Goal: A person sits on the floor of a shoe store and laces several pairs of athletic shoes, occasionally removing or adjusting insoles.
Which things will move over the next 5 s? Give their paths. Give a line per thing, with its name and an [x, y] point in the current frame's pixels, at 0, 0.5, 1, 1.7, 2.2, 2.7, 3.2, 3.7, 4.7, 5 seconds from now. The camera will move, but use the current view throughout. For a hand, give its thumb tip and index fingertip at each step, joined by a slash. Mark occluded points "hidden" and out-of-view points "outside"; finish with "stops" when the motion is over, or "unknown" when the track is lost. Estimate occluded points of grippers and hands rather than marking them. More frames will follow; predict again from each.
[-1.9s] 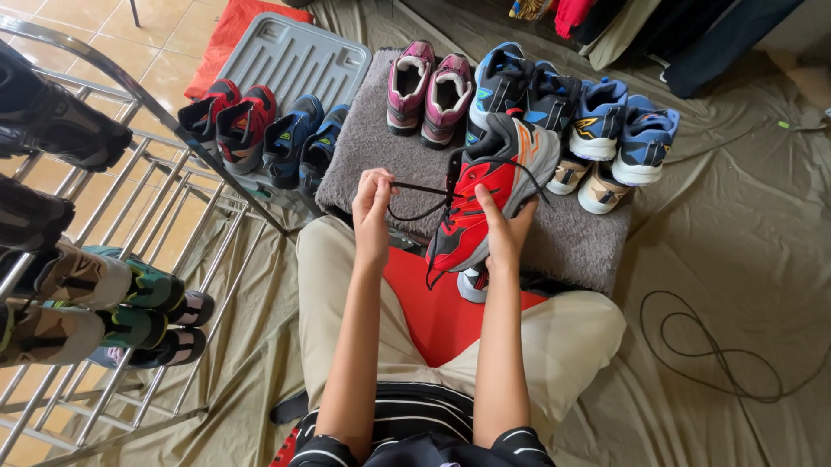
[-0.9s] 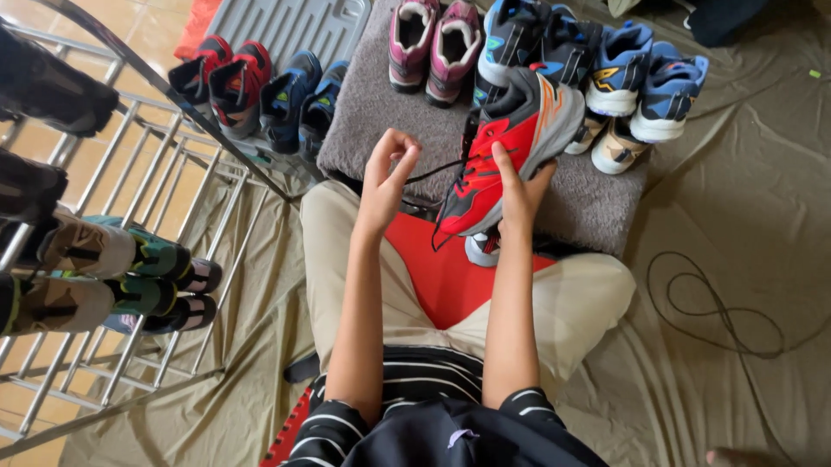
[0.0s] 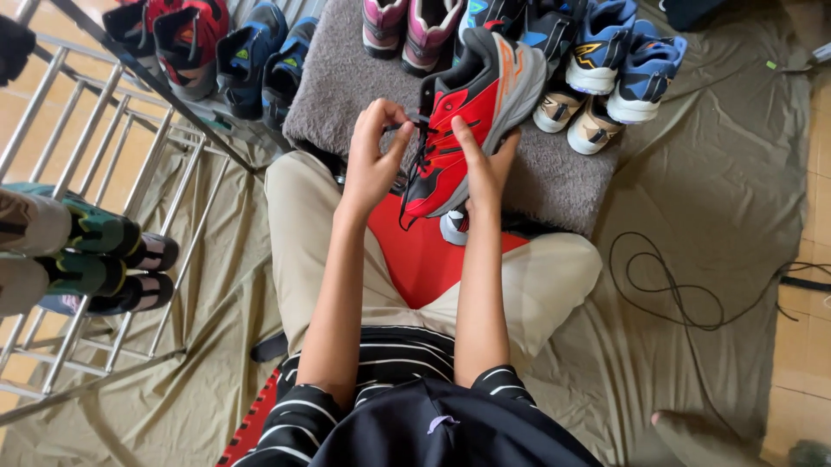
red and gray sneaker: [474, 123] [467, 122] [485, 128] [487, 129] [479, 134] [471, 139] [447, 202] [459, 146] [354, 112] [362, 116]
black shoelace: [421, 149] [414, 154] [428, 143] [435, 153] [436, 162] [433, 159] [438, 222] [447, 164] [377, 99] [382, 102]
left hand: [414, 122]/[407, 122] [429, 134]/[422, 135] [409, 132]/[400, 128] [393, 135]/[389, 143] [421, 164]/[414, 164] [413, 161]/[410, 165] [417, 146]/[410, 143] [408, 131]/[395, 138] [364, 133]/[350, 114] [375, 133]/[355, 120]
right hand: [453, 115]/[515, 124] [438, 113]/[505, 115] [460, 106]/[524, 121] [468, 104]/[527, 128] [486, 115]/[511, 121] [490, 122]/[489, 124] [450, 171]/[444, 165] [506, 127]/[477, 114] [381, 172]/[403, 129] [381, 172]/[415, 153]

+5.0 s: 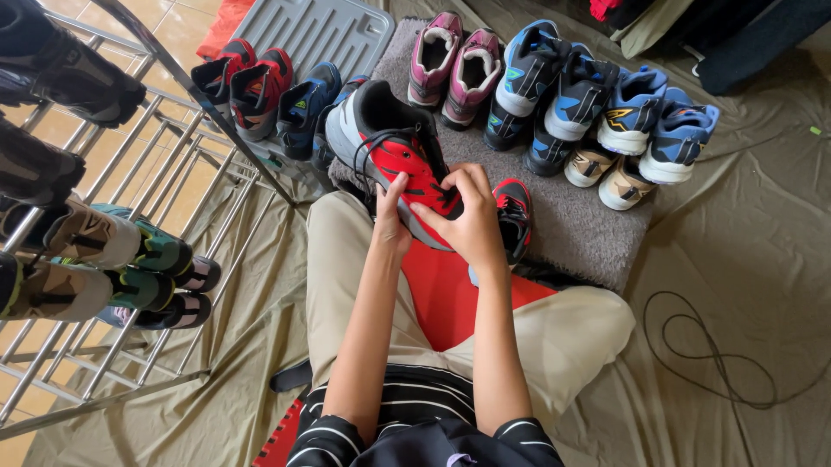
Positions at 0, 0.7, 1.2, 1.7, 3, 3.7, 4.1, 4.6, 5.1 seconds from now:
red and gray sneaker: [396, 158] [396, 160] [392, 161] [387, 163] [380, 158] [374, 161] [377, 157] [374, 161] [388, 158]
black shoelace: [418, 148] [416, 142] [411, 142] [414, 146] [408, 140] [450, 196] [434, 176] [454, 189] [439, 177]
left hand: [408, 174]/[389, 161] [420, 168]/[390, 163] [432, 155]/[386, 167] [403, 165]/[384, 162] [422, 150]/[362, 168] [403, 146]/[358, 172] [421, 155]/[362, 168] [411, 152]/[359, 170] [434, 161]/[367, 176]
right hand: [412, 208]/[444, 194] [438, 184]/[452, 209] [449, 182]/[444, 200] [437, 193]/[441, 210] [436, 190]/[440, 191] [510, 175]/[505, 189] [430, 196]/[440, 187] [489, 177]/[486, 187] [437, 191]/[446, 186]

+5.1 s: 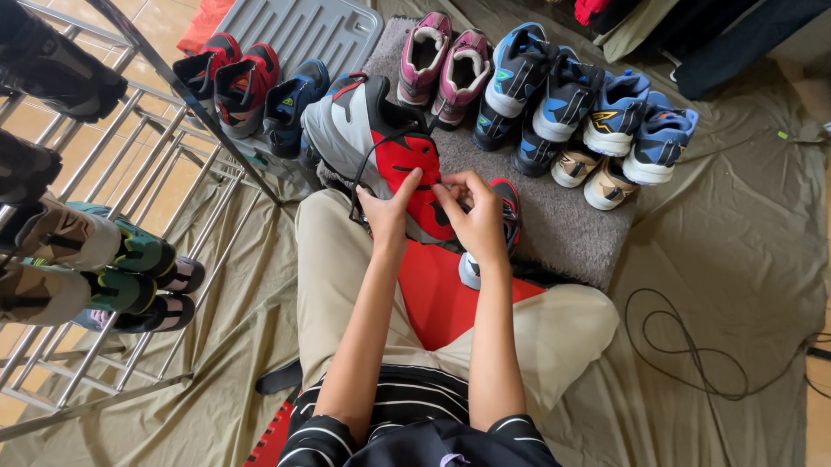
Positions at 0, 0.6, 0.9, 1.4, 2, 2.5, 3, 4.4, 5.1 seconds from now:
red and gray sneaker: [383, 156] [371, 158] [376, 155] [367, 163] [401, 168] [445, 176] [476, 159] [498, 154] [500, 156]
black shoelace: [435, 175] [444, 188] [437, 182] [448, 193] [419, 189] [455, 209] [434, 189] [450, 189] [454, 183]
left hand: [430, 159]/[361, 174] [415, 152]/[350, 172] [420, 164]/[355, 180] [370, 166]/[370, 157] [367, 150]/[404, 160] [417, 165]/[414, 161] [452, 185]/[451, 172] [448, 190]/[444, 190] [464, 190]/[456, 196]
right hand: [433, 189]/[441, 184] [474, 184]/[465, 190] [433, 186]/[437, 190] [475, 191]/[474, 203] [473, 178]/[465, 176] [480, 184]/[460, 173] [463, 179]/[494, 164] [479, 177]/[525, 167] [473, 171]/[527, 164]

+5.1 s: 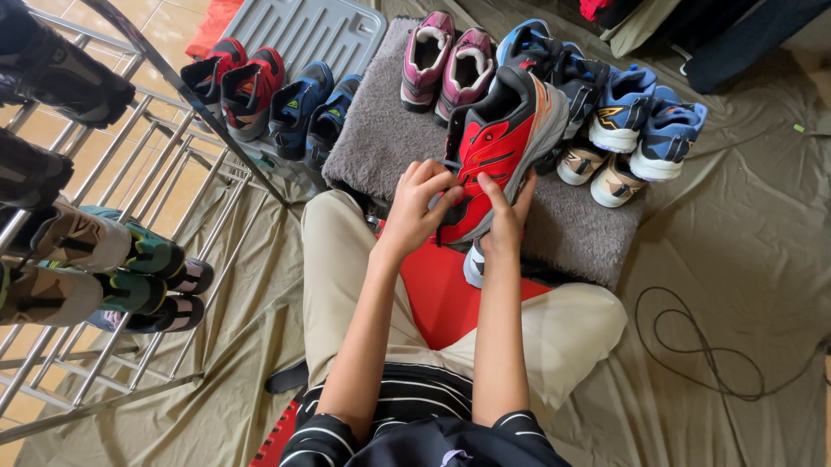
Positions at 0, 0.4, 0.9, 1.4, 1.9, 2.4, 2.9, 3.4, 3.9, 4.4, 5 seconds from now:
red and gray sneaker: [501, 153] [504, 157] [490, 155] [485, 153] [464, 153] [487, 154] [479, 154] [499, 156] [476, 157] [476, 163] [469, 165]
black shoelace: [454, 182] [447, 181] [436, 190] [408, 178] [409, 191] [413, 178] [428, 181] [430, 176] [428, 189] [407, 208] [425, 191]
left hand: [464, 188]/[456, 194] [425, 187]/[417, 200] [443, 184]/[435, 185] [361, 172]/[357, 179] [428, 187]/[416, 188] [380, 178]/[375, 182] [445, 186]/[436, 187] [404, 179]/[399, 182] [444, 191]/[435, 190] [417, 169]/[424, 180] [436, 194]/[430, 189]
right hand: [474, 169]/[529, 162] [482, 169]/[539, 165] [458, 170]/[524, 154] [457, 175]/[521, 161] [431, 178]/[494, 154] [458, 172]/[520, 162] [448, 171]/[510, 155] [472, 172]/[531, 167] [443, 177]/[507, 155] [449, 178]/[508, 165] [437, 182]/[500, 160]

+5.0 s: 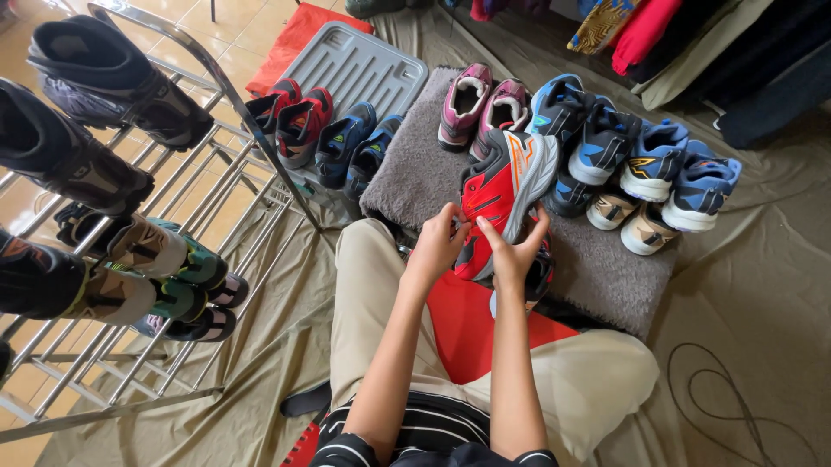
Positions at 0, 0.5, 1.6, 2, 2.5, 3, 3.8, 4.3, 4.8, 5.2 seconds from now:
red and gray sneaker: [504, 201] [529, 200] [507, 218] [476, 260] [486, 252] [492, 212] [472, 202] [427, 190] [422, 187] [408, 187]
black shoelace: [460, 223] [467, 226] [467, 236] [457, 271] [447, 264] [468, 231] [463, 176] [407, 167] [399, 169] [421, 190]
left hand: [470, 227]/[464, 221] [450, 235]/[447, 237] [453, 227]/[450, 238] [454, 239]/[445, 232] [447, 214]/[445, 205] [445, 207]/[441, 222] [461, 213]/[454, 215] [424, 200]/[397, 191] [426, 207]/[391, 187] [413, 202]/[378, 195]
right hand: [472, 216]/[534, 199] [502, 210]/[560, 207] [502, 219]/[531, 208] [486, 250]/[495, 233] [507, 240]/[498, 230] [523, 217]/[504, 211] [500, 214]/[496, 202] [449, 226]/[447, 206] [428, 224]/[438, 202] [420, 228]/[431, 234]

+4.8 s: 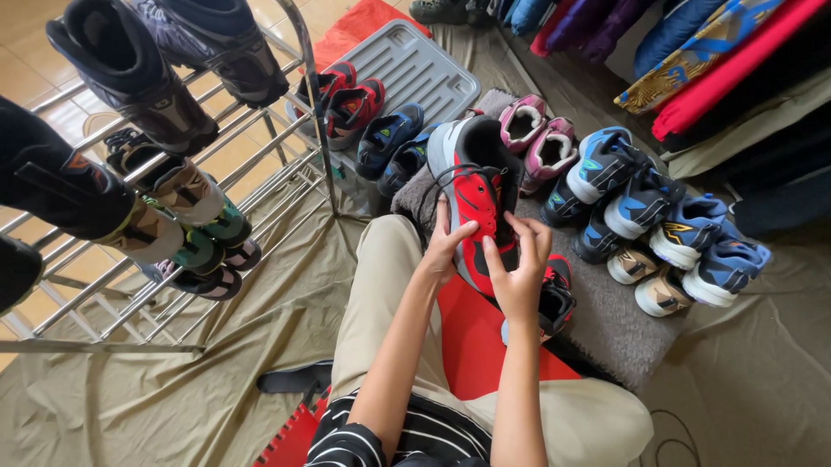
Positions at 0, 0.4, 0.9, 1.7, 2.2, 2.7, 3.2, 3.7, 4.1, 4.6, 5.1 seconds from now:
red and gray sneaker: [475, 198] [458, 195] [466, 204] [474, 210] [484, 211] [477, 212] [479, 208] [471, 206] [474, 209] [470, 206] [465, 202]
black shoelace: [457, 175] [485, 202] [477, 184] [474, 184] [487, 195] [482, 190] [483, 190] [480, 191] [478, 191] [485, 194] [475, 190]
left hand: [477, 219]/[441, 190] [463, 211]/[424, 195] [473, 218]/[435, 190] [507, 222]/[448, 208] [529, 228]/[468, 207] [519, 224]/[458, 211] [519, 220]/[455, 191] [514, 222]/[449, 201] [515, 227]/[452, 199] [510, 222]/[453, 209] [504, 219]/[433, 196]
right hand: [484, 237]/[501, 218] [475, 238]/[483, 247] [468, 254]/[489, 251] [488, 248]/[498, 268] [506, 251]/[511, 264] [539, 243]/[533, 258] [512, 246]/[518, 255] [552, 238]/[541, 251] [507, 248]/[509, 253] [564, 244]/[552, 253] [512, 246]/[514, 246]

